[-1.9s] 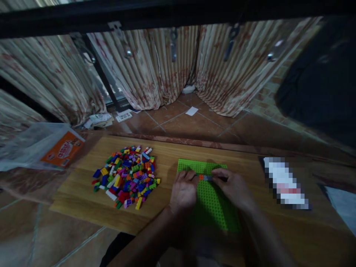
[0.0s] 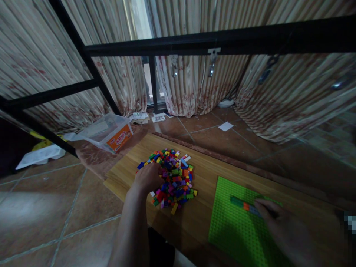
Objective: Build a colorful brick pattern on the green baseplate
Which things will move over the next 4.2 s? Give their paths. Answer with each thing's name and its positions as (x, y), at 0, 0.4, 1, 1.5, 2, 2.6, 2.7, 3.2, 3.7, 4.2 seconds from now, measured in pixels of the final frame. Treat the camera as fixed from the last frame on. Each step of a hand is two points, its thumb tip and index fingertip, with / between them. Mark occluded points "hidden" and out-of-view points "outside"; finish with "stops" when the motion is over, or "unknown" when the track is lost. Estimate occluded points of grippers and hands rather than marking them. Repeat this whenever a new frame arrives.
yellow brick: hidden hidden (253, 197) (256, 199) (237, 206) stops
left hand: (161, 181)/(162, 175) (181, 170)/(181, 164) (266, 210)/(254, 195) (265, 206)/(258, 197) (225, 192)/(229, 193) (226, 200)/(231, 199) (227, 200)/(232, 199) (229, 202)/(233, 199) (229, 202)/(234, 200) (229, 201)/(234, 202)
right hand: (256, 204)/(253, 203) (266, 204)/(260, 203) (265, 205)/(258, 198) (255, 206)/(250, 194) (239, 211)/(236, 201) (235, 211)/(233, 202) (235, 211)/(234, 200) (240, 209)/(237, 202) (241, 210)/(238, 206) (240, 207)/(238, 209)

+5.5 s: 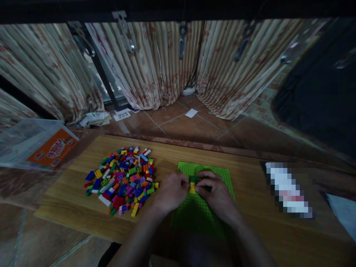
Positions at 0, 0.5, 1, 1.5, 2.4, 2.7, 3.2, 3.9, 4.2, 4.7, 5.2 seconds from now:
blue brick: (90, 176) (90, 176) (90, 176) (90, 176) (90, 176) (90, 176) (90, 176) (90, 176) (90, 176) (90, 176) (113, 173)
left hand: (185, 185)/(189, 189) (187, 188)/(189, 196) (187, 188)/(189, 196) (187, 188)/(190, 195) (188, 194)/(191, 196) (193, 191)/(190, 192) (188, 185)/(191, 190) (187, 184)/(190, 191) (186, 186)/(191, 190) (162, 168)/(166, 172) (91, 181)/(92, 169)

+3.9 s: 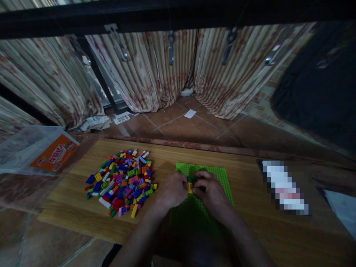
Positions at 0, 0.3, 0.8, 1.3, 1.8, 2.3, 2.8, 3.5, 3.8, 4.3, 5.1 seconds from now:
blue brick: (90, 179) (90, 179) (90, 179) (112, 176) (137, 172) (166, 168) (192, 186) (189, 199) stops
left hand: (184, 184)/(188, 190) (184, 186)/(189, 190) (159, 169)/(163, 173) (92, 184)/(92, 172) (91, 185)/(94, 178) (166, 170)/(170, 163) (193, 189)/(195, 180) (182, 194)/(186, 198) (184, 194)/(188, 199) (185, 193)/(189, 199) (185, 195)/(186, 201)
right hand: (194, 188)/(192, 191) (195, 188)/(191, 191) (193, 188)/(193, 192) (194, 190)/(196, 190) (193, 190)/(196, 190) (203, 177)/(202, 172) (192, 192)/(191, 186) (192, 204)/(190, 198) (193, 204)/(192, 201) (194, 204)/(192, 202) (194, 195)/(193, 201)

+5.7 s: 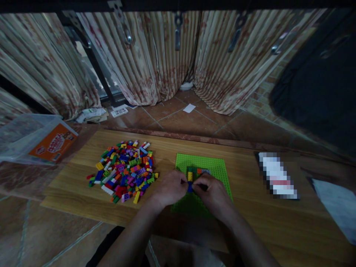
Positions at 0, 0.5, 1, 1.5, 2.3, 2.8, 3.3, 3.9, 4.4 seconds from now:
left hand: (185, 183)/(189, 190) (184, 185)/(189, 191) (184, 187)/(189, 190) (186, 186)/(190, 190) (185, 188)/(189, 194) (184, 189)/(188, 193) (185, 183)/(184, 191) (188, 178)/(187, 177) (189, 180)/(188, 178)
right hand: (194, 184)/(192, 189) (195, 185)/(191, 189) (195, 185)/(191, 188) (194, 185)/(193, 189) (194, 188)/(193, 193) (195, 189)/(192, 193) (201, 178)/(200, 181) (217, 166)/(215, 168) (205, 173)/(206, 171)

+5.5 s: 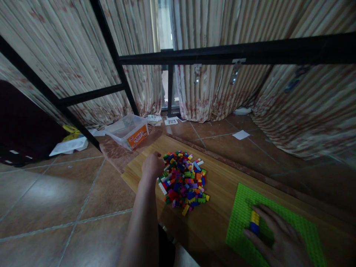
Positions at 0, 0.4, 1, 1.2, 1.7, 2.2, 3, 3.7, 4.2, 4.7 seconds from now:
yellow brick: hidden hidden (175, 154) (223, 181) (280, 225) (309, 241) (288, 233) (288, 231) (286, 231) (285, 229)
left hand: (160, 160)/(161, 157) (160, 167)/(162, 163) (177, 158)/(175, 158) (227, 179)/(224, 178) (289, 225)/(278, 213) (275, 211)/(263, 203) (266, 213)/(263, 207) (275, 237)/(287, 222) (274, 239)/(288, 234) (277, 241)/(286, 234)
right hand: (249, 229)/(253, 210) (248, 228)/(252, 210) (277, 220)/(275, 211) (299, 222)/(292, 214) (271, 231)/(270, 212) (307, 246)/(301, 228) (288, 239)/(287, 219) (297, 238)/(294, 221) (297, 235)/(286, 237) (295, 234)/(284, 236)

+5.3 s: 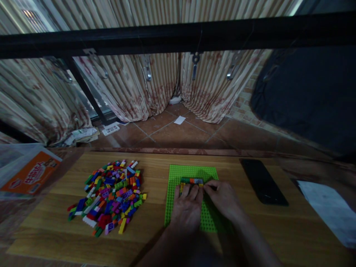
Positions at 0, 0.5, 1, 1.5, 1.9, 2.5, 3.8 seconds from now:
left hand: (198, 198)/(202, 188) (198, 197)/(202, 188) (199, 201)/(203, 188) (195, 198)/(204, 194) (195, 198)/(206, 195) (196, 199)/(204, 197) (120, 172)/(123, 164)
right hand: (205, 185)/(202, 191) (206, 186)/(203, 191) (206, 185)/(202, 191) (207, 190)/(204, 195) (207, 190)/(203, 194) (206, 190)/(202, 194) (202, 183)/(202, 183)

